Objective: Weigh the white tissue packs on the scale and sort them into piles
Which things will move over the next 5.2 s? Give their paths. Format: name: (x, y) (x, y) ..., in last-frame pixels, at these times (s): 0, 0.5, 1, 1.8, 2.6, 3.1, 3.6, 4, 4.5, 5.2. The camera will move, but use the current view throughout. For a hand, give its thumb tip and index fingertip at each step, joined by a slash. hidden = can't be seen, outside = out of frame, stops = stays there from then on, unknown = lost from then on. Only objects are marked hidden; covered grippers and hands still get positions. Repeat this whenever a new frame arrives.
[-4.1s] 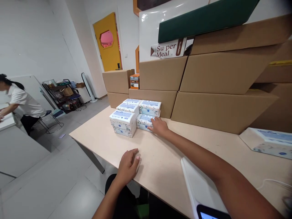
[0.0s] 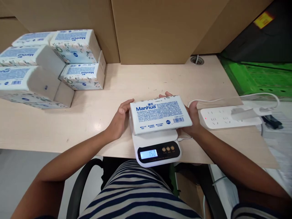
white Manhua tissue pack: (159, 116) (159, 116) (159, 116) (159, 116) (159, 116) (154, 122) (113, 109) (60, 62) (68, 72) (66, 61)
left hand: (120, 108)/(137, 101) (121, 107)/(137, 103) (120, 106)/(134, 101) (119, 105)/(132, 100) (118, 106)/(131, 100) (92, 116)/(104, 95) unknown
right hand: (196, 99)/(164, 92) (192, 99)/(162, 92) (194, 98)/(164, 90) (194, 100)/(164, 93) (195, 100)/(165, 93) (240, 101)/(217, 86) (186, 115)/(151, 76) (67, 64)/(74, 33) (82, 82)/(63, 72) (136, 106)/(130, 84)

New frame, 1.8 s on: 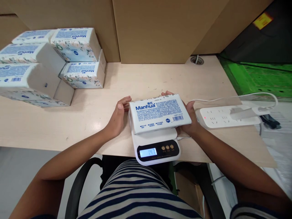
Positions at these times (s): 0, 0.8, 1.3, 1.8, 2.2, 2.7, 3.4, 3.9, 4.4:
white Manhua tissue pack: (158, 114) (158, 114) (153, 120) (113, 104) (60, 60) (68, 70) (66, 59) stops
white digital scale: (156, 142) (156, 142) (156, 142) (156, 142) (156, 142) (156, 142) (156, 142) (153, 139) (150, 118)
left hand: (119, 103)/(132, 99) (118, 104)/(131, 99) (92, 113)/(103, 93) unknown
right hand: (193, 99)/(164, 92) (195, 98)/(165, 92) (239, 100)/(216, 85) (185, 110)/(151, 73) (67, 62)/(75, 30) (81, 80)/(63, 70) (135, 104)/(130, 82) (133, 124)/(135, 101) (161, 104)/(151, 101)

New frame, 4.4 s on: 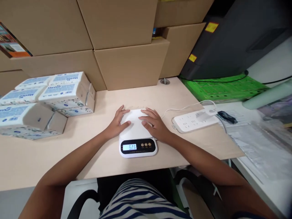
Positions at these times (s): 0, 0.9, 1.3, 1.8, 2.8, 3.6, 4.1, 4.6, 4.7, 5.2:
white Manhua tissue pack: (63, 95) (63, 95) (63, 95) (63, 95) (63, 95) (63, 95) (63, 95) (63, 95) (63, 95) (66, 103)
white digital scale: (138, 134) (139, 134) (140, 134) (139, 134) (138, 133) (138, 134) (139, 138) (135, 142) stops
left hand: (131, 122)/(130, 112) (132, 124)/(132, 115) (131, 124)/(133, 115) (132, 123)/(132, 113) (128, 118)/(130, 116) (128, 118)/(130, 117) (128, 120)/(132, 118) (81, 97)/(87, 90) (39, 85)/(57, 83) (47, 96)/(45, 95)
right hand: (142, 121)/(136, 119) (138, 135)/(135, 121) (140, 125)/(145, 106) (142, 119)/(141, 109) (141, 120)/(151, 102) unknown

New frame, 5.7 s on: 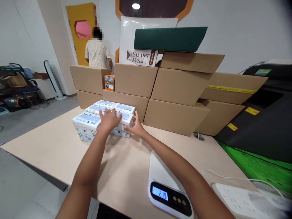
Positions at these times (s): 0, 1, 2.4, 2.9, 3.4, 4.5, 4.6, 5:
white Manhua tissue pack: (120, 120) (131, 107) (175, 162) stops
left hand: (120, 113)/(114, 110) (100, 98)/(116, 89) (158, 151)/(158, 140) (154, 147)/(159, 142) (157, 146)/(161, 142) (157, 144)/(159, 140) stops
right hand: (123, 128)/(136, 110) (138, 105)/(141, 85) (195, 160)/(189, 152) (195, 161)/(197, 153) (206, 167)/(180, 156) (223, 168)/(204, 154) (227, 169)/(209, 156) (237, 174)/(220, 157)

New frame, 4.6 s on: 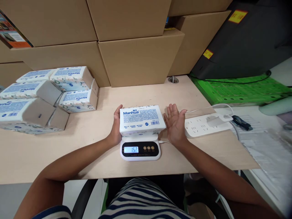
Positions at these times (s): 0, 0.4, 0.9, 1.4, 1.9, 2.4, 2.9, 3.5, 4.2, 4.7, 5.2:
white Manhua tissue pack: (141, 120) (141, 123) (144, 127) (169, 92) (174, 82) (171, 83) (164, 84) (163, 84) (182, 84) (175, 85) (152, 84)
left hand: (114, 113)/(123, 105) (114, 113)/(123, 105) (108, 124)/(115, 111) (150, 80)/(157, 89) (111, 102)/(111, 105) (107, 107)/(109, 110) stops
right hand: (185, 110)/(174, 101) (193, 112)/(182, 99) (162, 126)/(160, 108) (168, 93)/(173, 78) (162, 89)/(161, 81) (161, 89)/(162, 83) (156, 90)/(156, 84) (155, 89)/(155, 83) (172, 88)/(172, 81) (170, 89)/(167, 82) (145, 91)/(143, 84)

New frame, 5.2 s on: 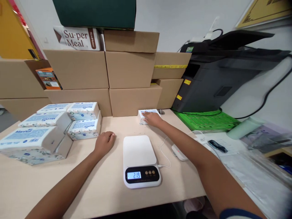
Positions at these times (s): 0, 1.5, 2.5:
left hand: (113, 134)/(114, 137) (95, 126)/(90, 122) (80, 108)/(62, 100)
right hand: (143, 121)/(141, 115) (98, 127)/(103, 114) (91, 115)/(104, 108)

